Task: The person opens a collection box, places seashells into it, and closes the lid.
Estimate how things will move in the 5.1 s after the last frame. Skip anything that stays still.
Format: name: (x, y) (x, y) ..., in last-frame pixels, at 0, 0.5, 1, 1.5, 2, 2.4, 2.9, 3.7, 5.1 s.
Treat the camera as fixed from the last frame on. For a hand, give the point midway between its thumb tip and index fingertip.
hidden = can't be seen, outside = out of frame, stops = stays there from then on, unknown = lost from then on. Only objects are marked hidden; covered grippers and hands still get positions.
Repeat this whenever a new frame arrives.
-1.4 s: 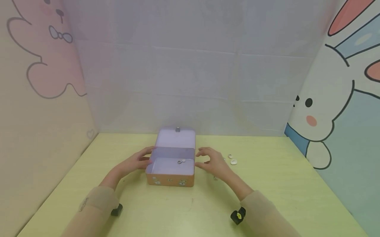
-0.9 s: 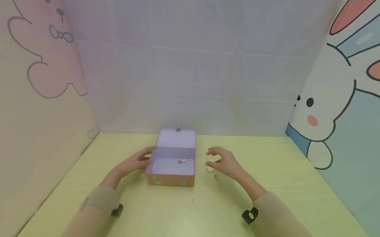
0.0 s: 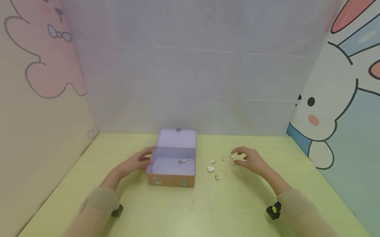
round white seashell: (235, 163) (235, 163) (235, 162) (235, 162) (235, 162) (234, 160) (229, 158) (222, 155) (194, 160)
right hand: (232, 157) (234, 160) (234, 162) (233, 162) (233, 162) (233, 160) (228, 159) (219, 156) (192, 160)

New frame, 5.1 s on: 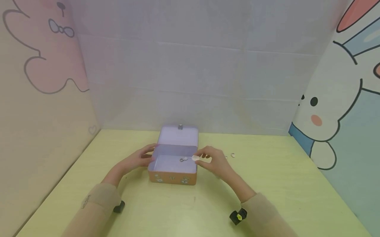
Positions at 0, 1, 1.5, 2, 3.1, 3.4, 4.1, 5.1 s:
round white seashell: (195, 158) (191, 166) (188, 170) stops
right hand: (194, 159) (190, 159) (200, 156) (210, 158) (218, 172) (217, 174) (216, 176) (214, 175)

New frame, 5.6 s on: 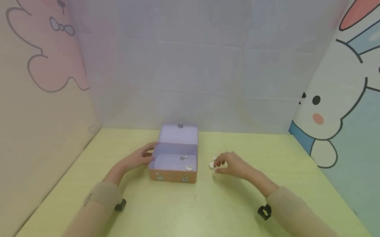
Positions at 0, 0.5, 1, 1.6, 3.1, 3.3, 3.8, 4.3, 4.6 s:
small dark-and-white seashell: (216, 169) (211, 162) (200, 158) (192, 158) (181, 165) stops
right hand: (214, 169) (209, 164) (199, 158) (190, 158) (206, 159) (209, 160) (213, 162) (214, 165) (213, 168)

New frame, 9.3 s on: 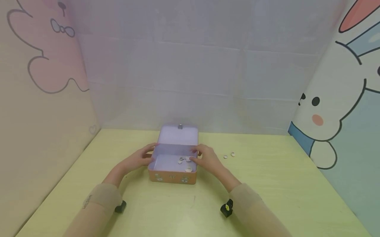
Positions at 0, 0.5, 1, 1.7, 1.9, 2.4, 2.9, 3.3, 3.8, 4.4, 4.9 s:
right hand: (189, 155) (196, 152) (208, 150) (216, 151) (217, 152) (215, 156) (213, 158) stops

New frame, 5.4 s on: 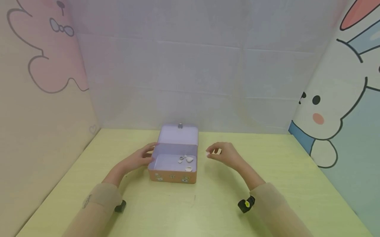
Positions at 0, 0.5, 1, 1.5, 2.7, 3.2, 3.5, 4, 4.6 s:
small white seashell: (208, 153) (198, 154) (190, 155) (187, 154) (184, 166) stops
right hand: (206, 154) (197, 155) (189, 156) (186, 156) (200, 149) (214, 147) (221, 148) (225, 150) (225, 155)

